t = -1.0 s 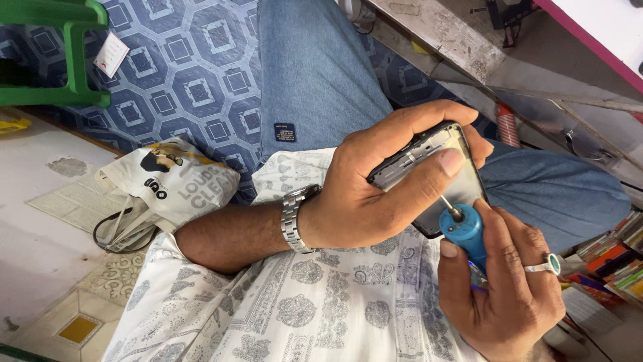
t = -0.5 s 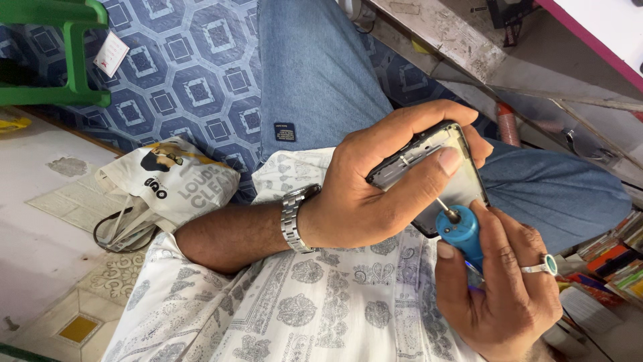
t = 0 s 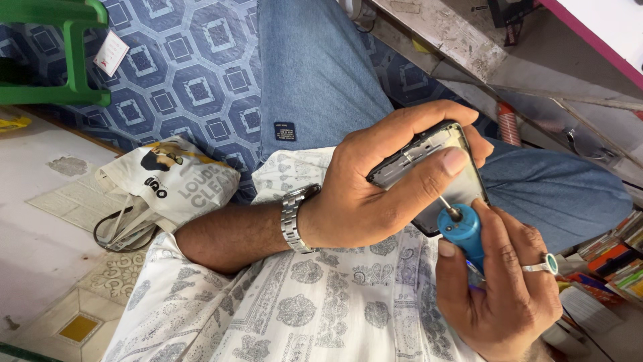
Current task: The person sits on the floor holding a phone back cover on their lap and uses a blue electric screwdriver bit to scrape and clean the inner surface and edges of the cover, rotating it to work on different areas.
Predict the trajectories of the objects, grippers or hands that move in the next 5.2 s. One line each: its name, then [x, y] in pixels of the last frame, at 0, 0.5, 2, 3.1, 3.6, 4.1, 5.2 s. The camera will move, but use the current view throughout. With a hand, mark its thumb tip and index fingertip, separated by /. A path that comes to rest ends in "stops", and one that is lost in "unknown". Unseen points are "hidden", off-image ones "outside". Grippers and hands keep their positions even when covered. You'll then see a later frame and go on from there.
left hand: [453, 165]/[463, 125] [447, 161]/[464, 122] [452, 162]/[466, 127] [449, 155]/[467, 124] [445, 153]/[469, 125] [444, 154]/[467, 122] [440, 157]/[467, 120]

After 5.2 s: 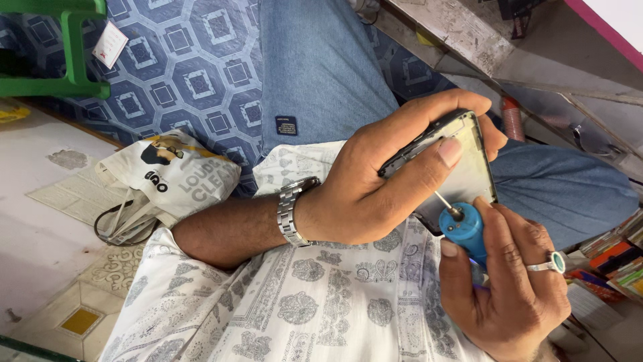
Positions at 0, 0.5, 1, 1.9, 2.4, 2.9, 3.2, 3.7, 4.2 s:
left hand: [445, 154]/[473, 115] [447, 151]/[474, 116] [450, 149]/[474, 116] [460, 158]/[477, 116] [462, 155]/[477, 116] [457, 158]/[478, 114] [453, 163]/[478, 115] [465, 161]/[481, 118] [468, 167]/[484, 121]

